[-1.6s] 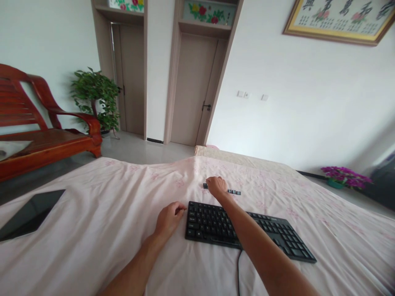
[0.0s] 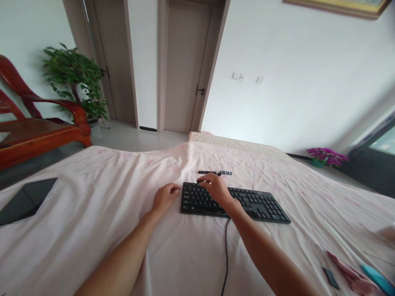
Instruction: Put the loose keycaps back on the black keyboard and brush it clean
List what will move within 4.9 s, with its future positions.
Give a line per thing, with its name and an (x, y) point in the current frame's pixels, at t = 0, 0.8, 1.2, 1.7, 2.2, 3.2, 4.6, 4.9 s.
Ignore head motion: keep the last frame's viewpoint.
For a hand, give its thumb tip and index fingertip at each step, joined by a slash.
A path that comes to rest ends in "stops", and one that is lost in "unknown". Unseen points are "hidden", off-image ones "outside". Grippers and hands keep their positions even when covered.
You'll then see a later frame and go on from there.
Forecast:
small black keycap: (199, 183) (199, 209) (198, 210) (200, 209) hidden hidden hidden hidden
long black spacebar keycap: (207, 172) (207, 172) (207, 172) (207, 172) (207, 173) (217, 202) (220, 213) (221, 214)
left hand: (177, 191)/(180, 190) (177, 191)/(180, 190) (177, 191)/(180, 190) (177, 192)/(180, 190) (177, 191)/(180, 189) (211, 203)/(212, 196) (210, 214)/(212, 210) (210, 215)/(213, 211)
right hand: (201, 183)/(198, 181) (200, 209)/(198, 209) (205, 212)/(200, 216) (207, 209)/(201, 211) (212, 173)/(209, 173) (225, 202)/(215, 198) (233, 215)/(228, 211) (234, 214)/(228, 211)

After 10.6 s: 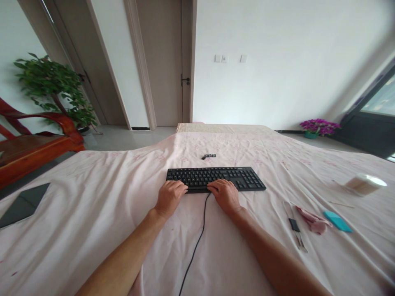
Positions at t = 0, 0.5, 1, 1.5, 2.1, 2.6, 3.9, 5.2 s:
long black spacebar keycap: (197, 189) (197, 189) (197, 188) (197, 188) (196, 188) (195, 189) (186, 185) (186, 185)
small black keycap: (203, 158) (203, 158) (203, 158) (203, 158) (203, 158) (203, 158) (202, 157) (181, 172)
left hand: (186, 191)/(187, 190) (186, 191)/(187, 191) (188, 190)/(187, 190) (189, 190)/(189, 188) (189, 191)/(190, 191) (187, 192)/(191, 191) (163, 177)/(164, 171) (180, 174)/(180, 168)
right hand: (210, 188)/(208, 187) (211, 188)/(209, 189) (210, 187)/(206, 186) (209, 188)/(205, 187) (208, 187)/(205, 188) (213, 189)/(202, 188) (209, 158)/(205, 157) (184, 170)/(182, 168)

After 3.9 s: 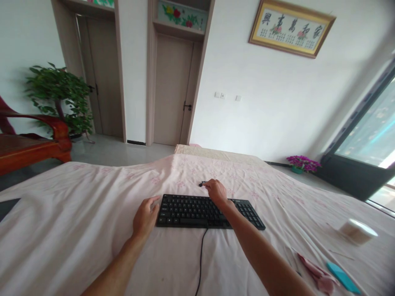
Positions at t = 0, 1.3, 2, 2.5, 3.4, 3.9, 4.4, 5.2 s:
small black keycap: (201, 185) (181, 202) (185, 205) (185, 208) (185, 207) (185, 205) (185, 207) (185, 209)
left hand: (157, 204)/(159, 197) (179, 204)/(179, 196) (184, 209)/(182, 203) (181, 207)/(181, 205) (182, 206)/(183, 205) (181, 204)/(181, 201) (180, 205)/(181, 204) (182, 205)/(181, 208)
right hand: (208, 187)/(203, 185) (184, 200)/(182, 197) (187, 205)/(186, 200) (187, 211)/(184, 202) (189, 209)/(185, 204) (187, 206)/(184, 206) (186, 208)/(182, 209) (185, 211)/(180, 215)

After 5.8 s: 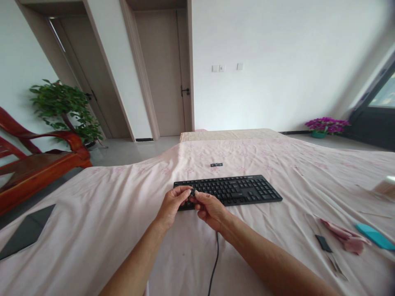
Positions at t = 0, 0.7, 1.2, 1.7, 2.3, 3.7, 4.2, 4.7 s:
small black keycap: (193, 192) (192, 195) (191, 196) (223, 190) (222, 201) (223, 202) (223, 203) hidden
left hand: (190, 192)/(191, 189) (191, 192)/(192, 190) (191, 193)/(191, 192) (175, 188)/(176, 186) (171, 194)/(174, 190) stops

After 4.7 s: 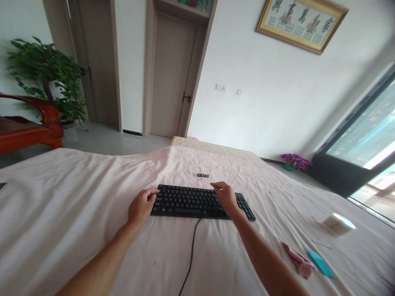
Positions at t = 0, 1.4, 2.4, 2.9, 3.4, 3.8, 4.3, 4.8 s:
small black keycap: (199, 174) (198, 178) (194, 182) (212, 203) (210, 211) stops
right hand: (217, 188)/(211, 185) (200, 177)/(199, 177) (196, 183)/(193, 181) (215, 205)/(210, 201) (213, 213)/(208, 211) (213, 213)/(209, 213) (212, 212)/(208, 214) (215, 216)/(207, 215)

